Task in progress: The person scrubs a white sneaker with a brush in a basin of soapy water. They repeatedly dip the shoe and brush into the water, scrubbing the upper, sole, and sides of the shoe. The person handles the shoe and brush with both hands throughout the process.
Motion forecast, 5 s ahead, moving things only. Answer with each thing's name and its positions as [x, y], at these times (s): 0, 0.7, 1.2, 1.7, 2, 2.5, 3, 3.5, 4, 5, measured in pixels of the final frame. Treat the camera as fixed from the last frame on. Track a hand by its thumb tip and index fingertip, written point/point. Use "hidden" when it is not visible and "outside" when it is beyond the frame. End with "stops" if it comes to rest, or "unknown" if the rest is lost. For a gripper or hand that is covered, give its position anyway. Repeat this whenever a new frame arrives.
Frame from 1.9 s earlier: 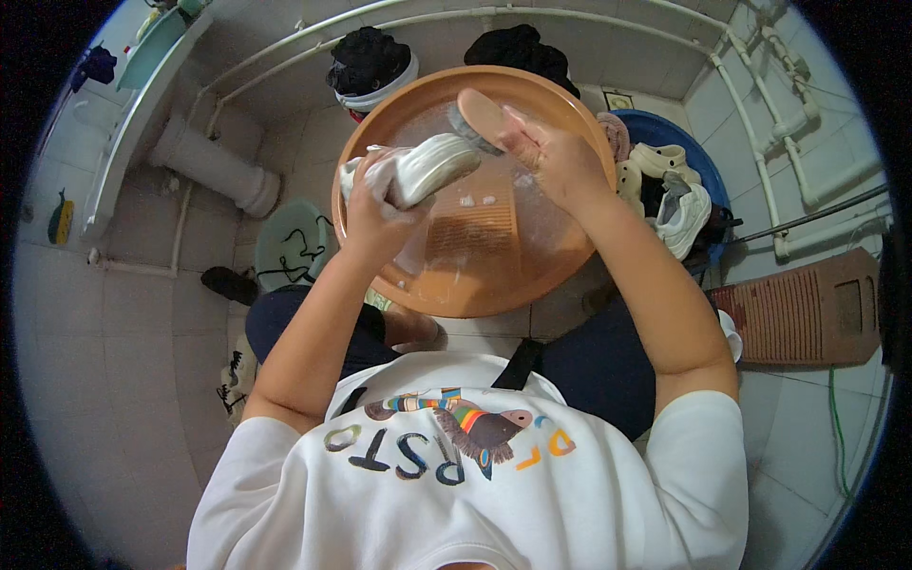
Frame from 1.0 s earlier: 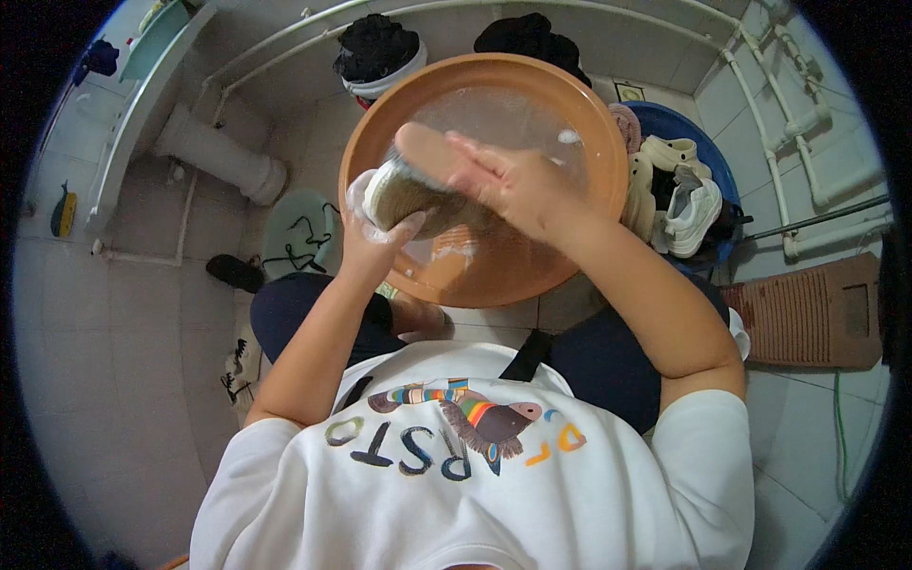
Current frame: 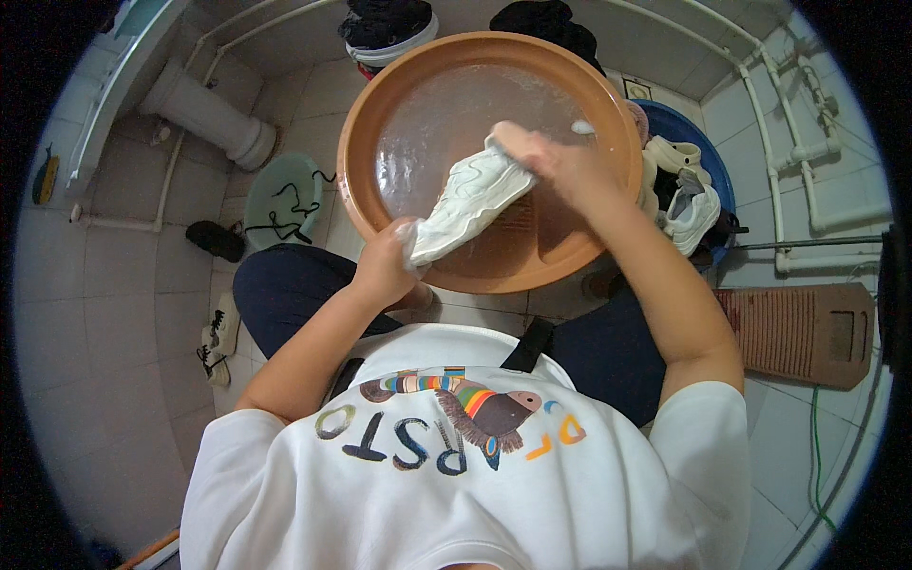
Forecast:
white sneaker: [467, 204] [473, 196] [460, 201] [466, 180] [455, 201] [485, 205] [475, 223] [479, 168] [501, 96] [482, 196]
peach scrub brush: [524, 147] [535, 141] [499, 157] [447, 208] [492, 164] [538, 145] [515, 172] [536, 95] [494, 107] [500, 175]
left hand: [420, 262]/[422, 227] [422, 265]/[420, 228] [425, 262]/[416, 229] [421, 266]/[411, 233] [422, 260]/[411, 229] [442, 283]/[442, 238] [491, 171]/[477, 160] [501, 132]/[499, 115] [510, 153]/[506, 114] [471, 241]/[479, 216]
right hand: [519, 163]/[527, 151] [521, 164]/[527, 142] [507, 175]/[520, 159] [472, 210]/[474, 184] [499, 179]/[506, 163] [531, 156]/[535, 142] [515, 187]/[523, 191] [544, 111]/[549, 90] [523, 128]/[532, 82] [513, 189]/[516, 167]

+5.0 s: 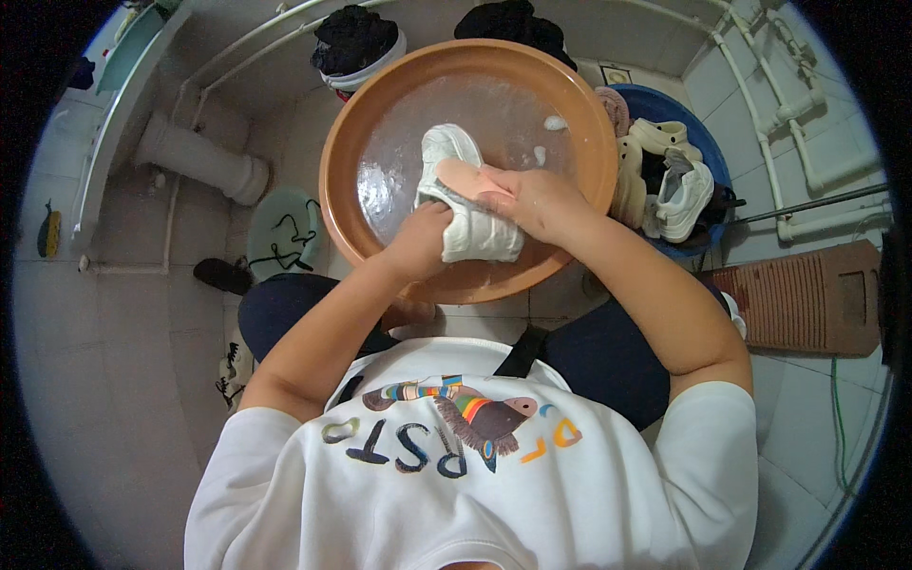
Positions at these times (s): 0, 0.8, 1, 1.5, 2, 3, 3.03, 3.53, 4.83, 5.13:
white sneaker: [463, 207] [444, 207] [446, 177] [457, 214] [455, 216] [454, 221] [457, 222] [453, 210] [444, 215] [449, 208]
peach scrub brush: [473, 184] [468, 181] [454, 200] [503, 140] [468, 166] [474, 175] [460, 182] [498, 163] [466, 181] [506, 154]
left hand: [458, 251]/[463, 226] [452, 224]/[458, 214] [450, 225]/[449, 202] [448, 246]/[448, 224] [436, 247]/[434, 235] [453, 212]/[449, 213] [455, 214]/[449, 216] [459, 221]/[452, 217] [434, 257]/[431, 254] [434, 244]/[426, 243]
right hand: [486, 197]/[490, 173] [484, 205]/[479, 167] [476, 212]/[471, 181] [488, 161]/[493, 143] [478, 186]/[486, 173] [484, 185]/[484, 174] [473, 194]/[471, 183] [492, 160]/[517, 171] [465, 189]/[484, 182] [511, 160]/[520, 155]

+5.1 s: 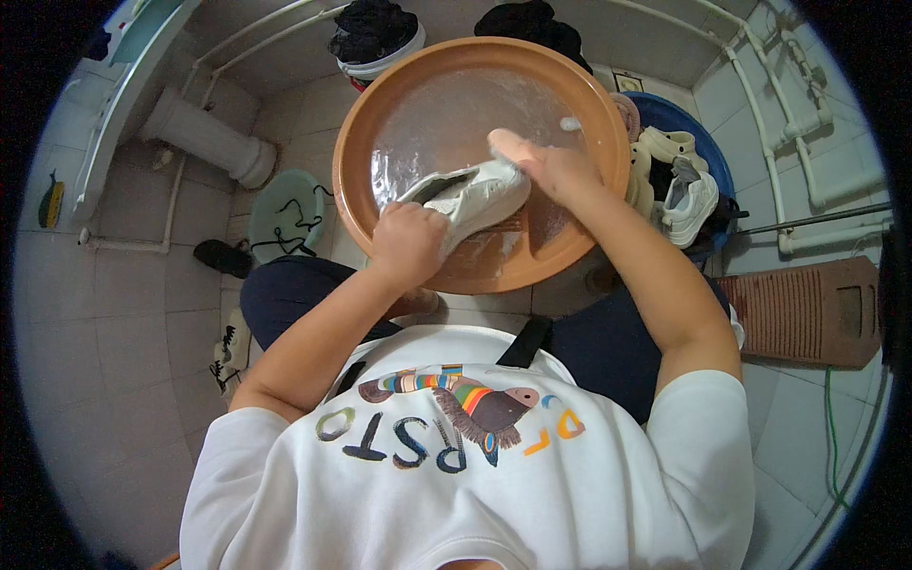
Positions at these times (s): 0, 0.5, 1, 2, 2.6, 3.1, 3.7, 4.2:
white sneaker: [459, 199] [451, 205] [454, 202] [444, 180] [440, 198] [435, 203] [440, 192] [470, 189]
peach scrub brush: [516, 150] [451, 178] [478, 156] [452, 201] [493, 143] [452, 195] [489, 147] [538, 82]
left hand: [442, 234]/[434, 233] [434, 207]/[413, 209] [442, 214]/[422, 214] [414, 201]/[402, 197] [412, 193]/[408, 193] [409, 198]/[405, 199] [461, 203]/[419, 173] [483, 177]/[467, 140]
right hand: [521, 156]/[529, 152] [468, 188]/[472, 176] [485, 166]/[487, 158] [474, 209]/[470, 194] [503, 164]/[502, 148] [474, 212]/[464, 188] [501, 163]/[504, 142] [544, 118]/[547, 101]

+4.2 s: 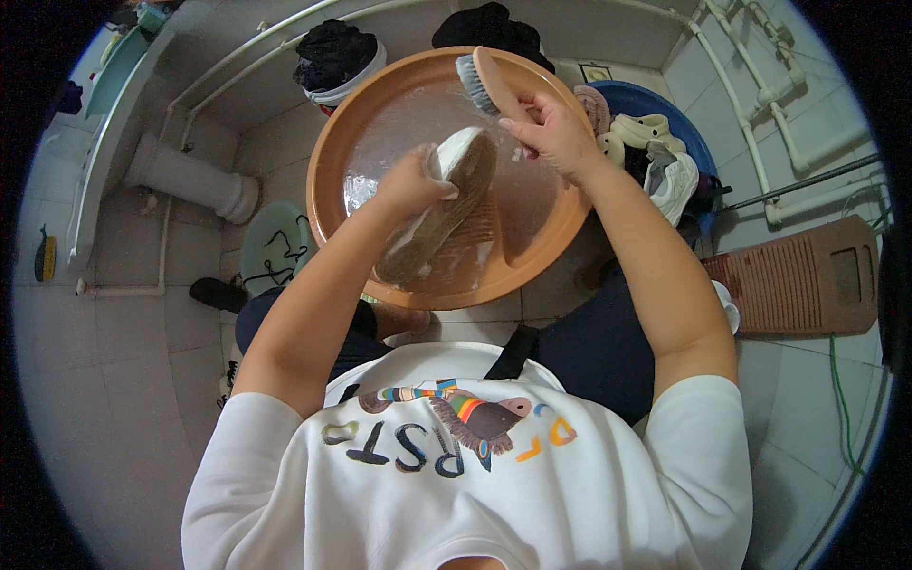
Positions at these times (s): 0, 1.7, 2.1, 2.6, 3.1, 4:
white sneaker: [442, 204] [431, 168] [417, 180] [393, 215] [399, 212] [424, 226]
peach scrub brush: [494, 88] [477, 119] [462, 146] [407, 197] [449, 168] [465, 156]
left hand: [453, 191]/[434, 155] [440, 199]/[409, 151] [433, 211]/[394, 166] [413, 243]/[376, 205] [396, 267]/[365, 223] [393, 296]/[395, 251]
right hand: [503, 124]/[507, 106] [473, 111]/[462, 106] [455, 146]/[454, 132] [422, 190]/[428, 169] [442, 171]/[445, 161] [452, 168]/[466, 151]

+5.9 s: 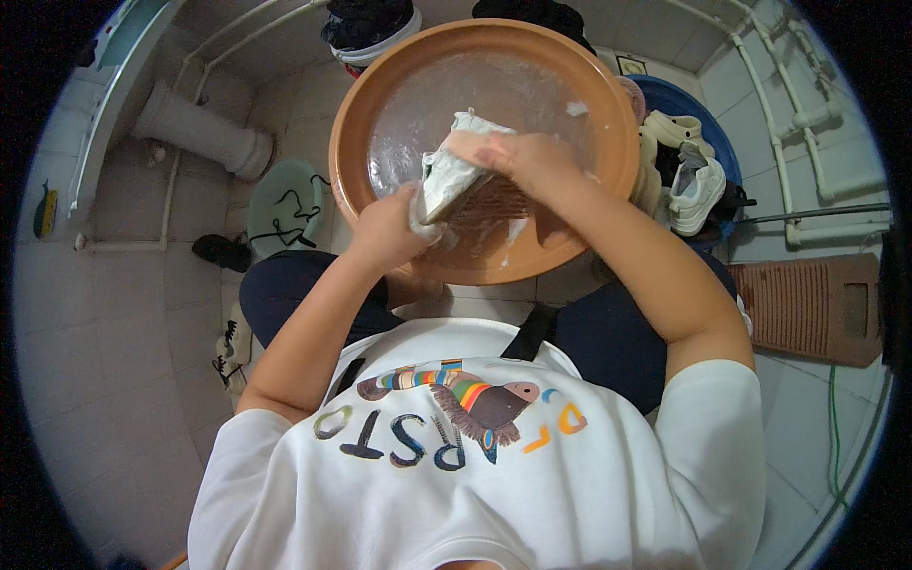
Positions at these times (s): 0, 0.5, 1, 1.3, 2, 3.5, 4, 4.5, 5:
white sneaker: [456, 174] [473, 174] [486, 213] [478, 215] [451, 174] [442, 166] [479, 194] [472, 182] [469, 165]
peach scrub brush: [477, 150] [533, 124] [515, 137] [522, 122] [496, 104] [491, 118] [511, 142] [494, 150] [518, 168]
left hand: [439, 232]/[418, 186] [437, 243]/[432, 197] [508, 230]/[488, 166] [494, 212]/[484, 185] [447, 167]/[435, 148] [419, 125]/[434, 125] [440, 174]/[432, 187] [448, 183]/[456, 183] [466, 176]/[477, 168]
right hand: [480, 154]/[494, 141] [525, 125]/[536, 131] [518, 139]/[521, 151] [522, 119]/[519, 122] [504, 121]/[520, 89] [487, 140]/[496, 97] [515, 156]/[528, 132] [515, 182]/[509, 130] [528, 188]/[522, 159]

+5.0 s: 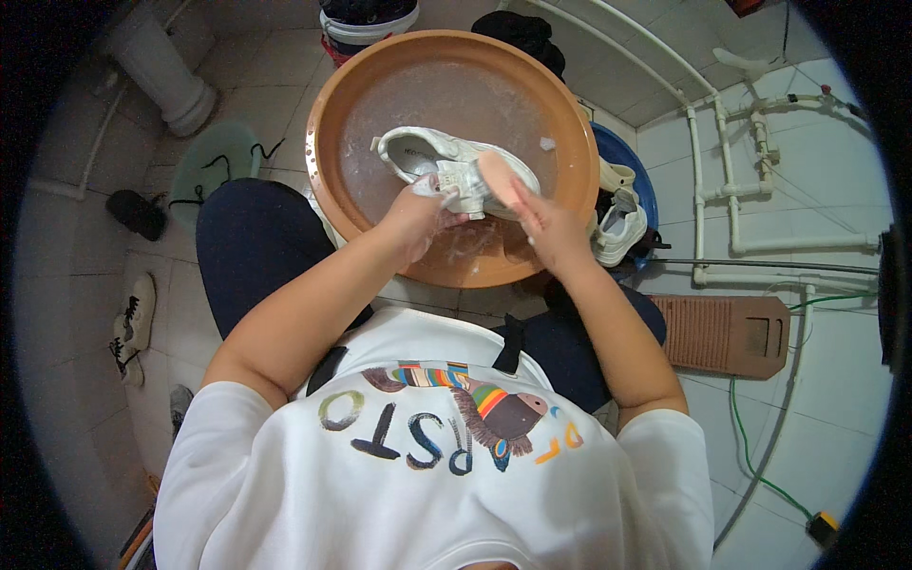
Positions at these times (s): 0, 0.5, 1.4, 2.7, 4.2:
white sneaker: [456, 171] [454, 157] [448, 162] [452, 158] [415, 106]
peach scrub brush: [504, 185] [474, 187] [490, 188] [526, 169] [507, 143]
left hand: [453, 181]/[460, 175] [466, 184]/[469, 168] [459, 232]/[477, 218] [465, 230]/[476, 192] [402, 104]/[401, 109]
right hand: [512, 205]/[508, 178] [494, 213]/[492, 178] [505, 210]/[507, 180] [537, 191]/[542, 172] [516, 164]/[522, 148]

